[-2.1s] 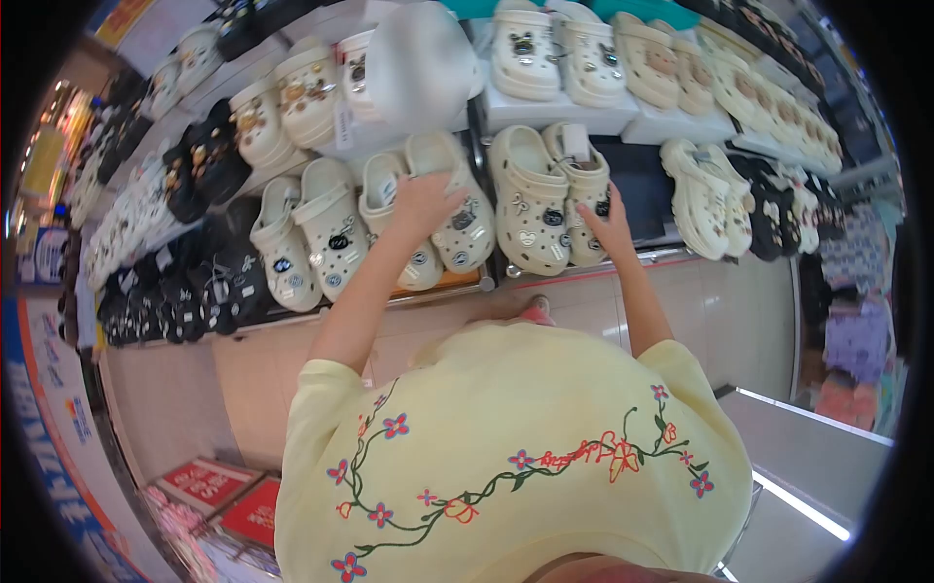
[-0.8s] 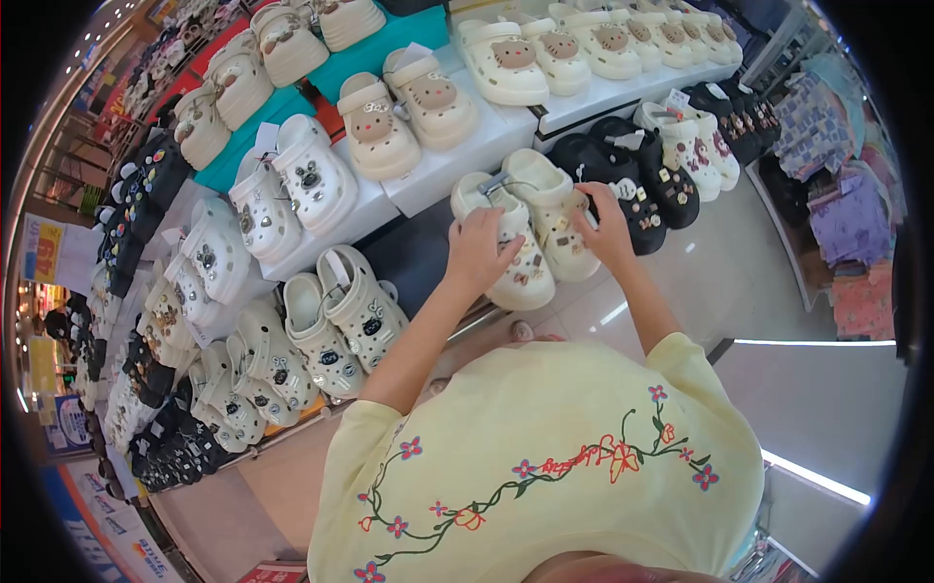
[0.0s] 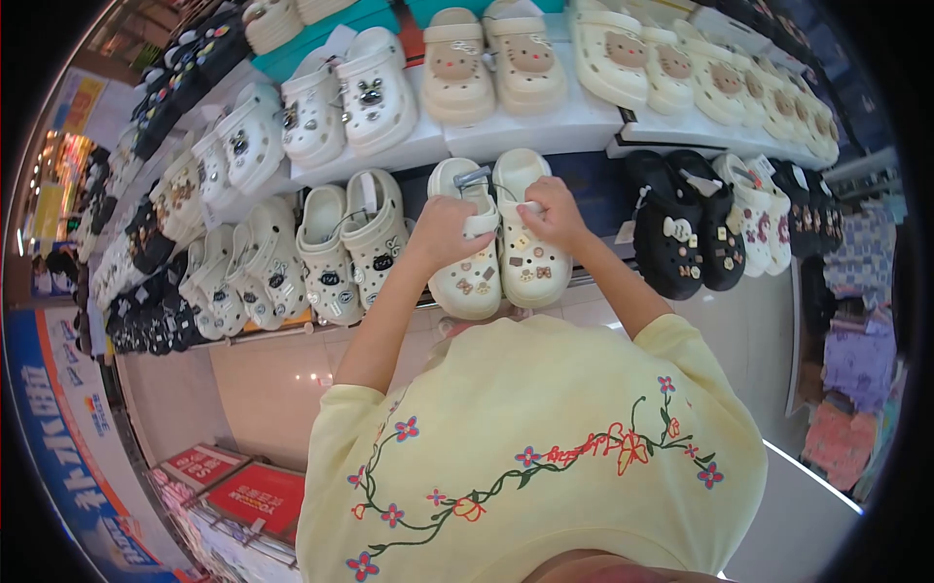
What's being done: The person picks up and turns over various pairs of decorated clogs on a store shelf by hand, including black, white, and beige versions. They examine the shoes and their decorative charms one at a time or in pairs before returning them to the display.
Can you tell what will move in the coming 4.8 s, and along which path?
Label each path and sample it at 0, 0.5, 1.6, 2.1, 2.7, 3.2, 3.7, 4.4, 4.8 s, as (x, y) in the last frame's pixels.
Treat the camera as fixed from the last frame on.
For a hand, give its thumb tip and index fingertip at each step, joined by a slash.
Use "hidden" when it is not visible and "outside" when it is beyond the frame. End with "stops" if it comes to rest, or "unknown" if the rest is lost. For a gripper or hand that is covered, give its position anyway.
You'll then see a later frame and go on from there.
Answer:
cream clog pair with small charms: (499, 233) (481, 237) (484, 239) (486, 240) (484, 244) (483, 245) (486, 242) stops
left hand: (489, 240)/(471, 222) (467, 242)/(448, 221) (427, 268)/(431, 244) (476, 327)/(445, 289) (475, 323)/(446, 290) (474, 325)/(431, 291) (475, 323)/(433, 292) (496, 325)/(462, 304) (674, 297)/(656, 293)
right hand: (520, 212)/(530, 206) (503, 219)/(515, 212) (522, 222)/(528, 185) (517, 309)/(565, 254) (501, 296)/(546, 243) (503, 296)/(555, 236) (504, 295)/(552, 243) (705, 297)/(721, 293) (742, 259)/(726, 255)

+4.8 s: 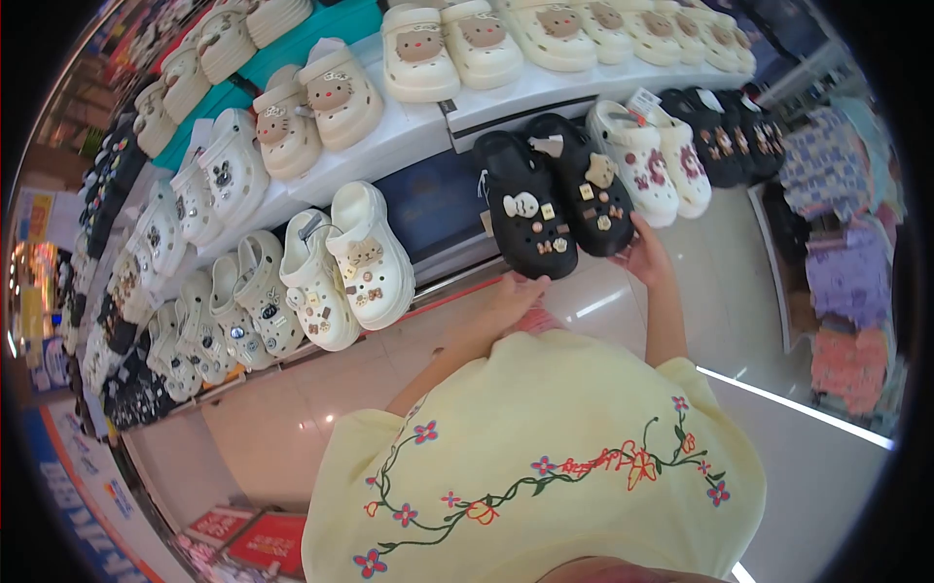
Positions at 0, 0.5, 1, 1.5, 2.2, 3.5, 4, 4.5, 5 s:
black clog pair with cat charms: (555, 197) (552, 196) (470, 230) (473, 232) (477, 222) stops
white clog pair with purple charms: (651, 160) (651, 160) (651, 160) (651, 160) (651, 160) (601, 174) stops
left hand: (544, 278)/(532, 278) (527, 244)/(531, 242) (435, 285)/(439, 280) (431, 281)/(446, 274) (448, 322)/(468, 317) (580, 222)/(581, 224) (575, 218)/(578, 214) (567, 246)/(578, 248) (690, 223)/(683, 224)
right hand: (633, 212)/(618, 213) (616, 208)/(605, 207) (534, 236)/(523, 234) (535, 229)/(520, 239) (678, 228)/(658, 234) (654, 195)/(635, 194) (653, 183)/(632, 190) (665, 186)/(647, 208) (758, 177)/(745, 180)

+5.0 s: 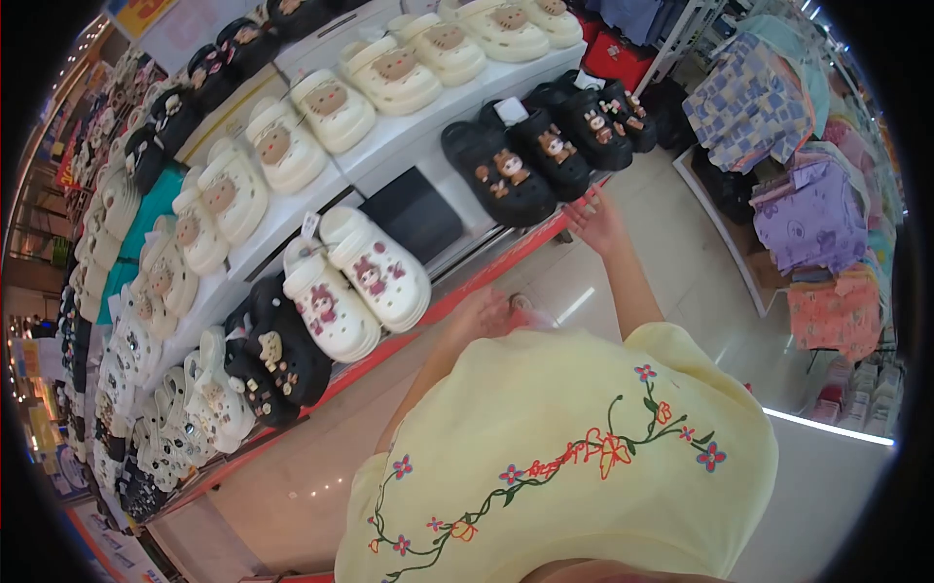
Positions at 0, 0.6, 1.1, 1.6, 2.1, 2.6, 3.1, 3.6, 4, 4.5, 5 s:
black clog pair with brown doll charms: (517, 160) (516, 159) (496, 180) (451, 206) stops
black clog pair with bunny charms: (600, 121) (600, 121) (600, 121) (600, 121) (600, 121) (600, 121) (601, 112) (566, 130) (550, 147) (546, 153) (542, 152)
left hand: (485, 289)/(491, 286) (514, 193)/(517, 202) (475, 235)/(469, 249) (441, 251)/(447, 254) (437, 258)/(445, 258) (599, 202)/(589, 203) (608, 145)/(598, 155) (579, 168)/(558, 184) (561, 178)/(539, 197) (565, 182)/(552, 198) (590, 186)/(591, 187)
right hand: (594, 184)/(582, 192) (569, 167)/(556, 184) (555, 176)/(547, 194) (502, 208)/(501, 219) (573, 184)/(558, 204) (665, 127)/(650, 132) (643, 114)/(644, 125) (618, 136)/(615, 132) (598, 147)/(597, 145) (603, 137)/(602, 150) (599, 46)/(589, 48)

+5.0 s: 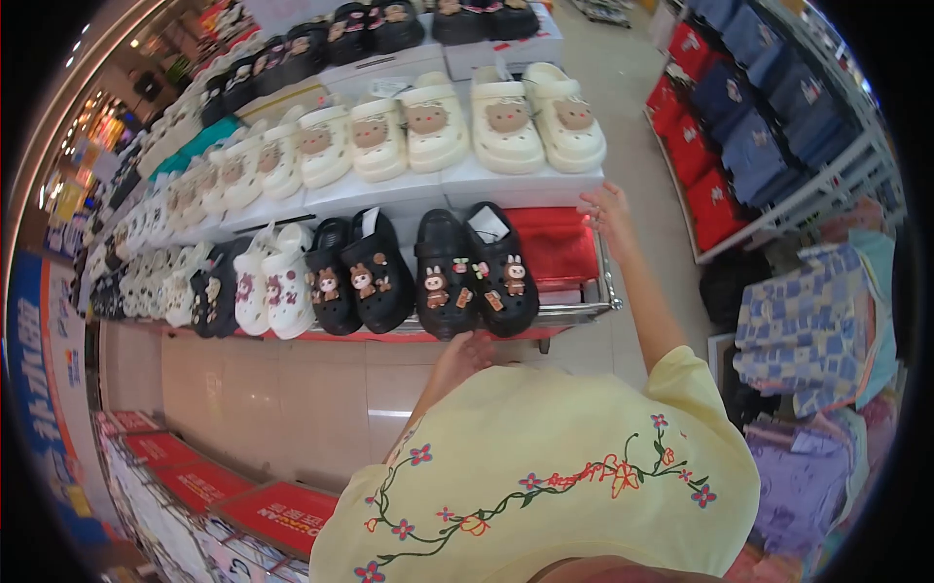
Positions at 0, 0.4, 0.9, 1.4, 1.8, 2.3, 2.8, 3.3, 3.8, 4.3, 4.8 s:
left hand: (468, 333)/(480, 334) (451, 342)/(465, 339) (417, 337)/(425, 337) (387, 306)/(382, 295) (438, 138)/(427, 109) (454, 113)/(444, 92) (451, 112)/(444, 95) (448, 112)/(442, 95) (448, 112)/(440, 93) (453, 99)/(430, 96) (425, 100)/(403, 93)
right hand: (597, 188)/(600, 184) (564, 198)/(561, 200) (534, 262)/(533, 264) (566, 215)/(582, 197) (538, 114)/(553, 84) (531, 95)/(526, 79) (544, 99)/(509, 82) (540, 99)/(515, 86) (538, 90)/(515, 86) (532, 93)/(524, 85) (533, 91)/(527, 85)

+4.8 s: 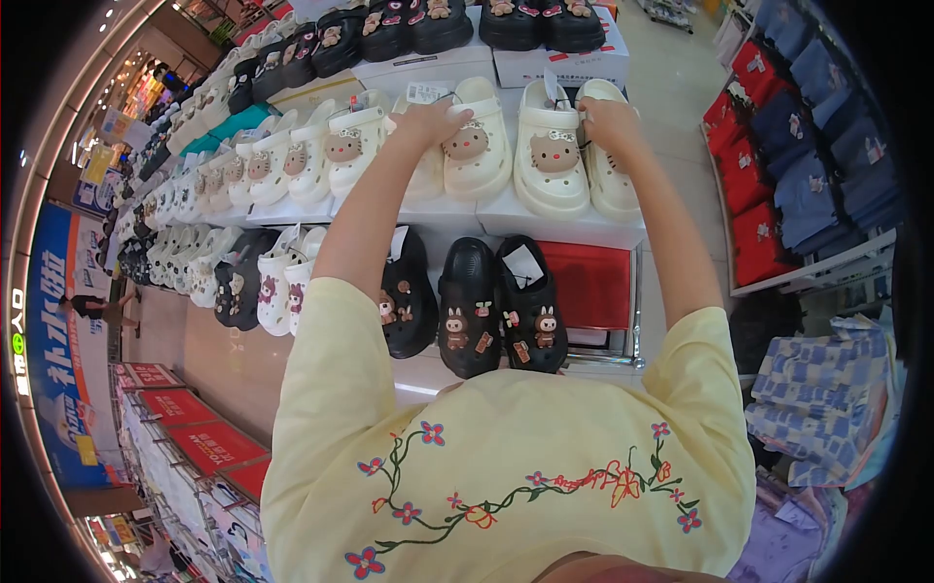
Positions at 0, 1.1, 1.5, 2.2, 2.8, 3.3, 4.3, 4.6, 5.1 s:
left hand: (467, 115)/(445, 101) (460, 125)/(449, 113) (382, 162)/(371, 145) (286, 199)/(267, 180) (308, 164)/(297, 148) (312, 172)/(302, 151) (303, 211)/(299, 166) stops
right hand: (591, 120)/(585, 111) (587, 120)/(585, 112) (574, 101)/(577, 91) (323, 179)/(339, 135) (321, 159)/(331, 132) (320, 161)/(335, 132) (324, 177)/(337, 146) stops

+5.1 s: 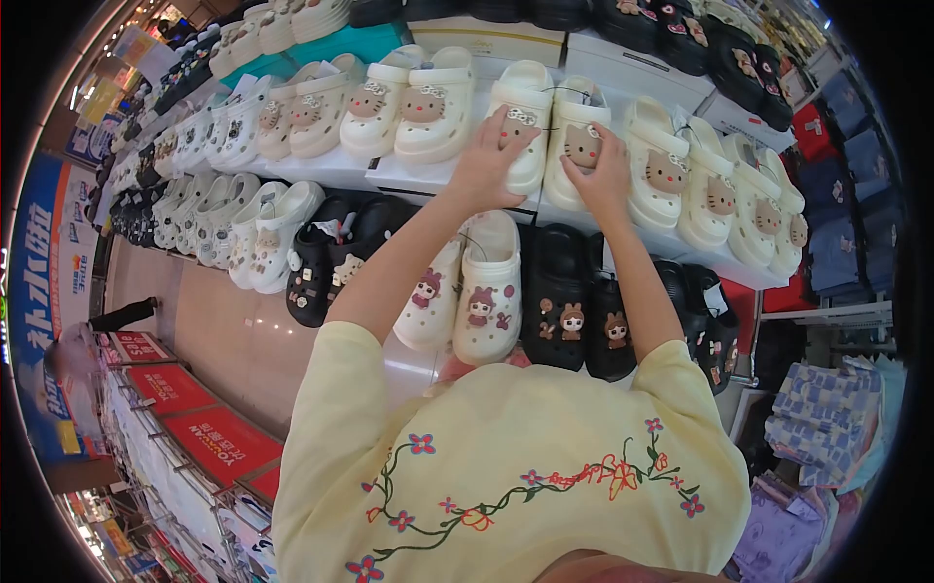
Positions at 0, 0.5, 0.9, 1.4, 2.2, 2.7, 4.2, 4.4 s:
beige Hello Kitty clog pair: (305, 111) (305, 111) (305, 111) (305, 111) (305, 111) (305, 111) (280, 116) (280, 120)
left hand: (520, 193)/(539, 132) (414, 192)/(405, 147) (375, 152)/(338, 101) (382, 126)/(346, 85) (379, 128)/(354, 97) (373, 133)/(350, 101) (269, 134)/(266, 105) (272, 137)/(267, 108)
right hand: (566, 159)/(596, 126) (563, 150)/(594, 120) (387, 148)/(427, 104) (405, 118)/(452, 97) (406, 130)/(454, 107) (410, 133)/(461, 109) (295, 125)/(304, 96) (297, 130)/(308, 100)

